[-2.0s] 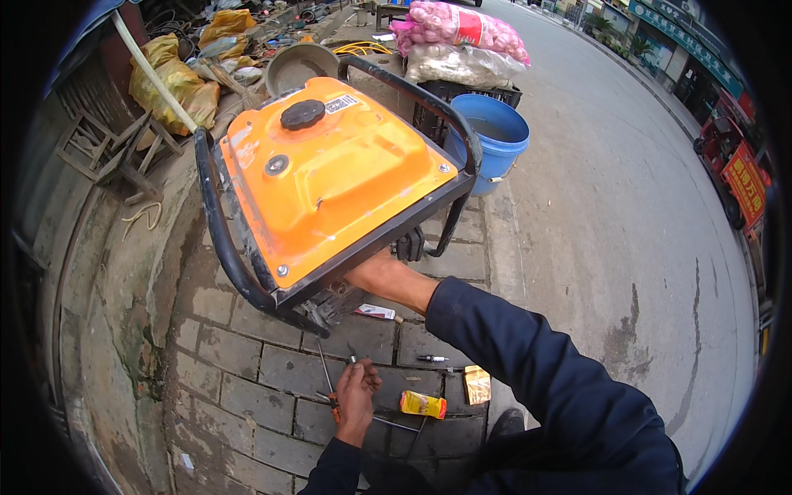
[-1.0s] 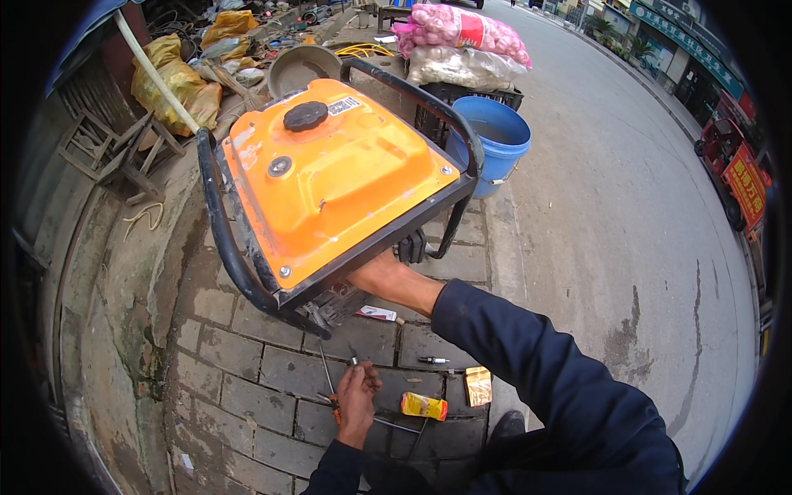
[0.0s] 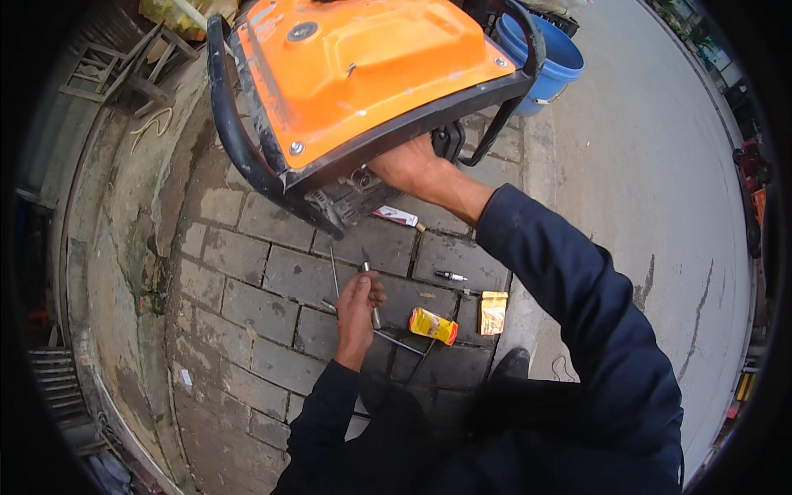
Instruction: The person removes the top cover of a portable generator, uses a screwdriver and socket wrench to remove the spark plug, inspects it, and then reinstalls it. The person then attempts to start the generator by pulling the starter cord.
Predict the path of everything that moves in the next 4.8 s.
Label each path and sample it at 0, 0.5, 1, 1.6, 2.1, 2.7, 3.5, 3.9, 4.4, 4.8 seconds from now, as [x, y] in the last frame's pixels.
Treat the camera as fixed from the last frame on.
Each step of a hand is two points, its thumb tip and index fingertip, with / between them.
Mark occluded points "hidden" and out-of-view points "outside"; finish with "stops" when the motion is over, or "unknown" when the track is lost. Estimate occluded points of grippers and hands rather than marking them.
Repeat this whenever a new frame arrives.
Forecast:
metal tubular spark plug socket: [371, 292] [367, 280] [428, 246] [427, 147] [412, 140] [414, 143] [413, 139] [405, 142] [398, 140] [406, 136]
left hand: [362, 279]/[373, 276] [373, 290]/[357, 287] [410, 267]/[414, 246] [372, 216]/[360, 199] [368, 219]/[356, 204] [366, 219]/[354, 204] [357, 217]/[346, 201] [357, 221]/[346, 205] [357, 226]/[345, 208] [351, 267]/[341, 255]
right hand: [363, 145]/[362, 128] [449, 266]/[453, 260] [435, 258]/[439, 239] [455, 155]/[459, 135] [438, 148]/[445, 127] [416, 154]/[427, 138] [406, 147]/[418, 136] [392, 142]/[412, 130] [388, 150]/[396, 126] [390, 147]/[404, 135]

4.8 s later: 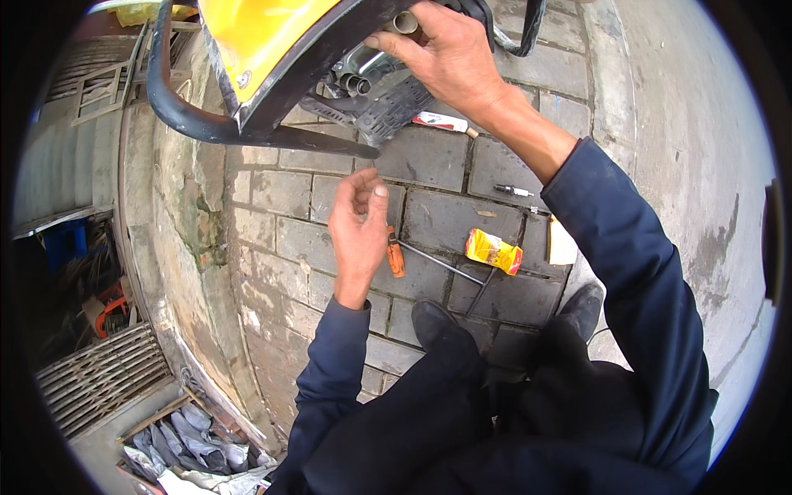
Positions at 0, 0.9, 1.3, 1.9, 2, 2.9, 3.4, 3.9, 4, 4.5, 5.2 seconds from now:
orange-handled screwdriver: [392, 240] [372, 214] [387, 168] [349, 123] [326, 118] [327, 144] [356, 143] [459, 125] [481, 132] [347, 133] [358, 138]
left hand: [383, 190]/[372, 176] [389, 270]/[375, 251] [402, 217]/[384, 197] [349, 162]/[332, 162] [315, 154]/[297, 156] [313, 188]/[296, 193] [351, 186]/[338, 180] [472, 139]/[474, 134] [480, 126]/[483, 124] [344, 165]/[350, 166] [330, 173]/[337, 168]
right hand: [383, 40]/[399, 22] [412, 34]/[402, 27] [418, 28]/[407, 25] [412, 34]/[410, 30] [409, 35]/[403, 29] [371, 48]/[385, 31] [386, 53]/[399, 27] [395, 47]/[399, 24] [396, 43]/[400, 25] [374, 43]/[401, 41] [390, 34]/[403, 30]

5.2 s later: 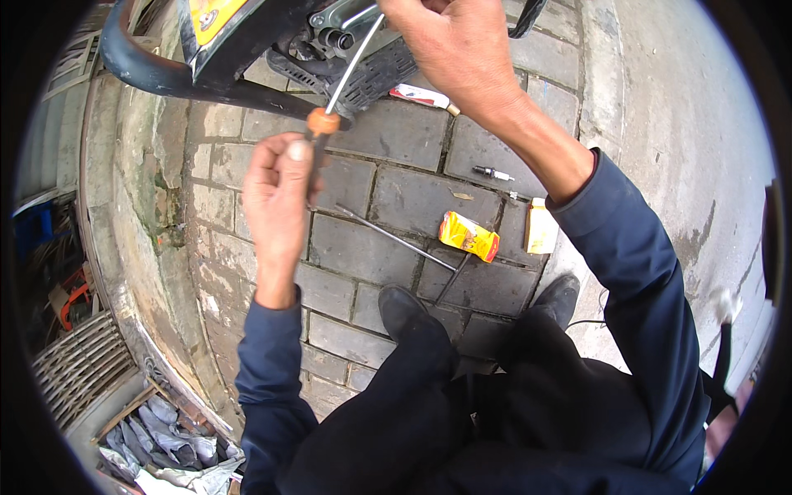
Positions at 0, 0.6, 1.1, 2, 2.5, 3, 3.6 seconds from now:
orange-handled screwdriver: [334, 99] [463, 108] [417, 97] [352, 101] [430, 90] [448, 116] [463, 141]
left hand: [297, 140]/[305, 136] [453, 90]/[460, 85] [431, 110]/[440, 102] [348, 144]/[343, 137] [442, 112]/[443, 104] [493, 82]/[490, 76] [484, 169]/[484, 163]
right hand: outside outside outside outside [409, 0]/outside [420, 3]/outside outside

